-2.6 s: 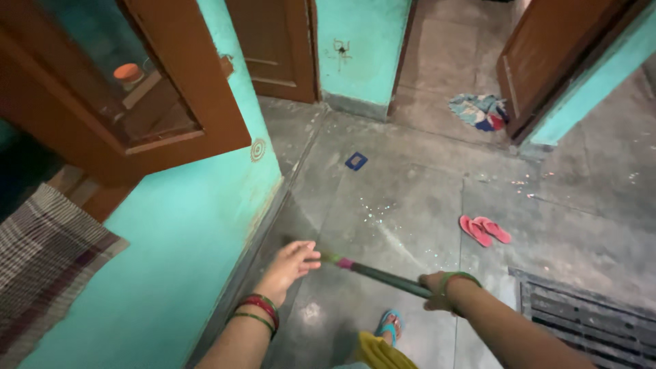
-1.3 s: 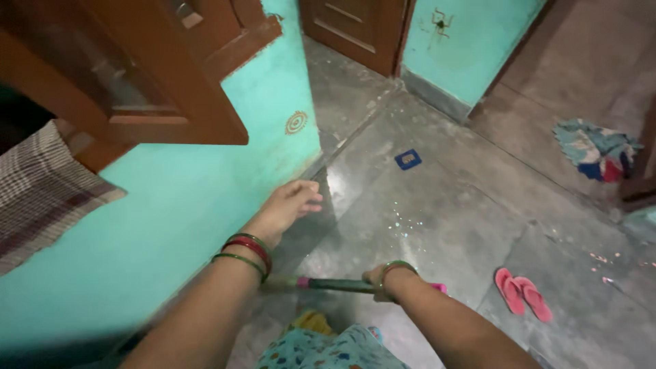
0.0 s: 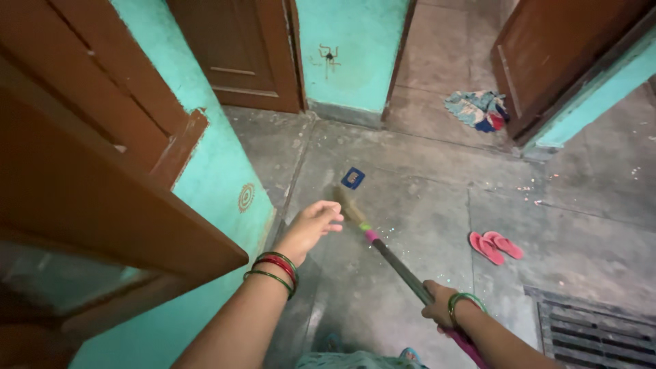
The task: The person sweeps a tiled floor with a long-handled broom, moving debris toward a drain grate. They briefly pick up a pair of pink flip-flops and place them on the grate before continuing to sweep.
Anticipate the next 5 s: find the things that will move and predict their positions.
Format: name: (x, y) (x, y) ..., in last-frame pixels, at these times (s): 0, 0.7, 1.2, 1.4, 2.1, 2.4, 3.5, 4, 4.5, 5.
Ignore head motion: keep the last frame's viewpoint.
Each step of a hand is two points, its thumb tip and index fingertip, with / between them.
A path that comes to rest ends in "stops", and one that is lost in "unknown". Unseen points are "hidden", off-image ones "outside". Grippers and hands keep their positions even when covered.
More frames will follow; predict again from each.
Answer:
grass broom with pink-tipped metal handle: (395, 262) (403, 256) (380, 222) (390, 195) (395, 193) (372, 189) (333, 164) (333, 155) (341, 148) (329, 135)
left hand: (334, 210)/(340, 209) (347, 199)/(353, 200) (325, 170)/(329, 172) (320, 166)/(323, 169) (338, 145)/(339, 149) (337, 141)/(338, 144) (347, 154)/(341, 158) (348, 156)/(340, 160) (345, 159)/(337, 164) (341, 149)/(335, 158)
right hand: (425, 312)/(422, 288) (452, 303)/(442, 275) (436, 219)/(418, 214) (436, 204)/(422, 198) (421, 213)/(420, 210) (398, 218)/(395, 209) (340, 193)/(342, 193) (340, 177)/(335, 186) (346, 169)/(349, 165) (336, 156)/(336, 158)

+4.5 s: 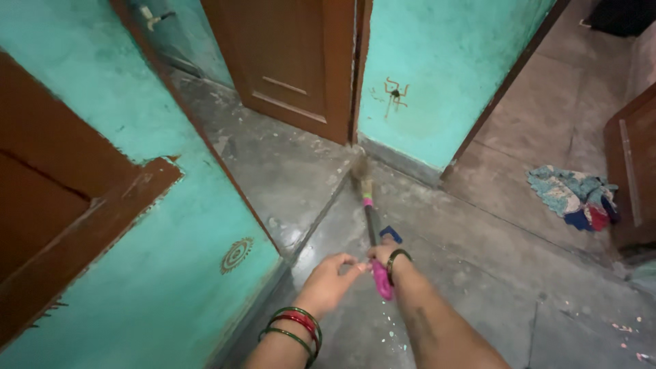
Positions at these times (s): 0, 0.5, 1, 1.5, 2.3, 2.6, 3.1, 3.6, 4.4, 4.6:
grass broom with pink-tipped metal handle: (371, 223) (359, 207) (364, 207) (358, 210) (356, 223) (381, 224) (361, 234) (387, 274) (388, 301) (366, 304)
small blue pouch with gold print: (391, 235) (391, 235) (391, 235) (391, 235) (391, 235) (391, 235) (391, 235) (391, 235) (393, 270) (425, 344)
left hand: (363, 268)/(353, 264) (361, 254)/(351, 257) (344, 247)/(336, 253) (345, 254)/(341, 258) (304, 259)/(314, 268) (314, 264)/(322, 274) (313, 276)/(329, 283) (305, 313)/(324, 315) (306, 345)/(326, 343) (310, 346)/(329, 344)
right hand: (370, 253)/(376, 245) (361, 236)/(361, 238) (357, 236)/(361, 235) (357, 246)/(358, 246) (337, 254)/(338, 251) (367, 244)/(368, 245) (347, 266)/(350, 262) (370, 290)/(371, 293) (372, 326)/(371, 331) (357, 352)/(366, 343)

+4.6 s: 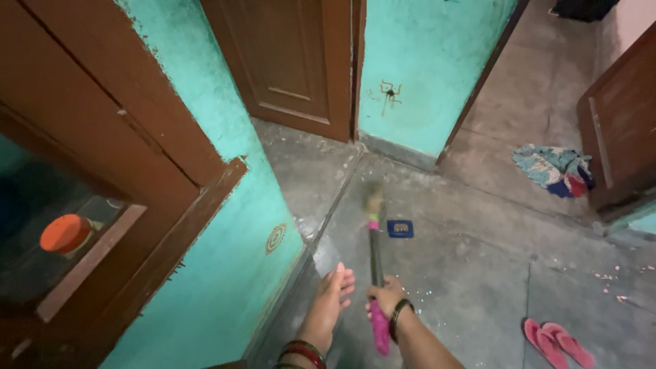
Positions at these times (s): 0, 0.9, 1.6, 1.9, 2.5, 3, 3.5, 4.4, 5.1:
grass broom with pink-tipped metal handle: (375, 252) (361, 296) (373, 300) (394, 316) (401, 339) (438, 353) outside outside outside
left hand: (337, 267)/(350, 272) (333, 298)/(345, 300) (338, 304)/(349, 307) (339, 302)/(348, 302) (374, 329)/(383, 328) (371, 368)/(376, 360) outside outside outside
right hand: (371, 290)/(378, 282) (372, 333)/(375, 331) (382, 347)/(387, 332) (405, 352)/(408, 354) outside/(425, 367) outside outside outside outside

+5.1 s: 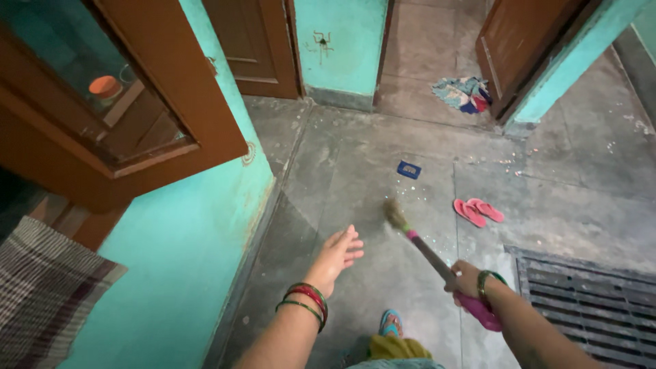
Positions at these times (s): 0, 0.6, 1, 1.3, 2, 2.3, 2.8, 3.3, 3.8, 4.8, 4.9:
grass broom with pink-tipped metal handle: (432, 256) (428, 284) (437, 297) (460, 310) (467, 298) (461, 267) (463, 229) (472, 198) (467, 185) (431, 212) (431, 213)
pair of pink flip-flops: (478, 212) (478, 212) (478, 212) (478, 212) (478, 212) (478, 212) (478, 212) (478, 212) (478, 212) (460, 220) (461, 221)
left hand: (350, 229)/(356, 233) (353, 233)/(359, 238) (396, 247)/(400, 254) (399, 254)/(400, 259) (458, 313)/(451, 272) (450, 280)/(442, 266) (466, 242)/(457, 235) (474, 204)/(465, 197) (471, 190)/(462, 187) (432, 218)/(425, 219) (432, 219)/(425, 219)
right hand: (445, 286)/(448, 275) (455, 319)/(453, 304) (469, 344)/(464, 323) (493, 357)/(489, 335) (548, 351)/(513, 319) (542, 313)/(510, 277) (622, 197)/(615, 206) (545, 223)/(545, 223) (503, 211)/(507, 210) (467, 227)/(460, 223) (465, 228)/(459, 224)

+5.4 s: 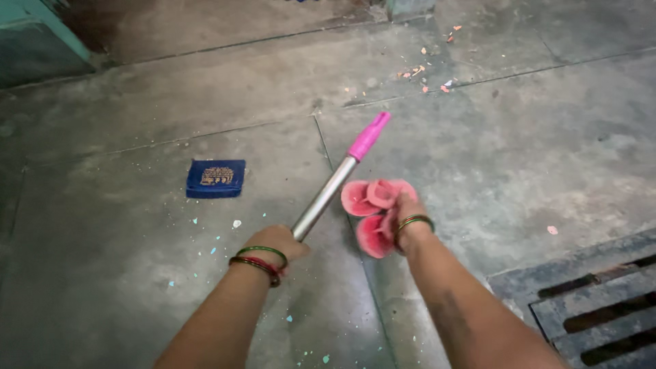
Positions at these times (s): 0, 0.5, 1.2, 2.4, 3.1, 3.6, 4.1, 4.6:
grass broom with pink-tipped metal handle: (298, 234) (301, 230) (373, 240) (454, 312) (454, 315) (438, 326) (503, 368) hidden
pair of pink flip-flops: (377, 212) (403, 190) (518, 271) outside (573, 356) outside stops
left hand: (304, 251)/(294, 253) (305, 248)/(295, 252) (377, 260)/(363, 258) (454, 338)/(434, 327) (455, 341)/(432, 327) (445, 357)/(421, 329) outside unknown
right hand: (404, 185)/(394, 198) (418, 184)/(407, 188) (526, 264)/(518, 264) outside (561, 341)/(562, 339) (547, 290)/(569, 279) unknown

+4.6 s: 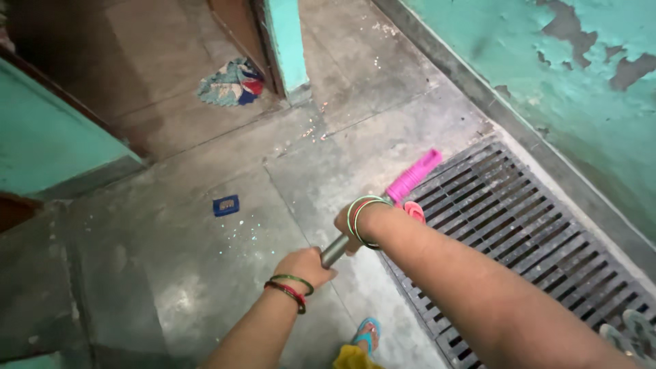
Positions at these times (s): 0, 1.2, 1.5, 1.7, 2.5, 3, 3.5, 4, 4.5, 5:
grass broom with pink-tipped metal handle: (328, 256) (343, 356) (354, 343) (362, 315) (372, 317) (393, 311) (402, 310) (369, 281) (358, 318) (310, 298)
left hand: (334, 274)/(321, 265) (230, 366)/(222, 359) outside/(231, 368) outside outside (274, 355)/(269, 352) (292, 341)/(287, 338) (247, 289)/(245, 286) (219, 289)/(223, 288) (171, 301)/(178, 302)
right hand: (353, 257)/(354, 238) outside/(398, 341) (402, 362)/(418, 351) (400, 347)/(408, 333) (423, 351)/(419, 331) (447, 343)/(440, 320) (454, 336)/(452, 314) (374, 325)/(378, 333) (334, 327)/(335, 328) (294, 330)/(294, 335)

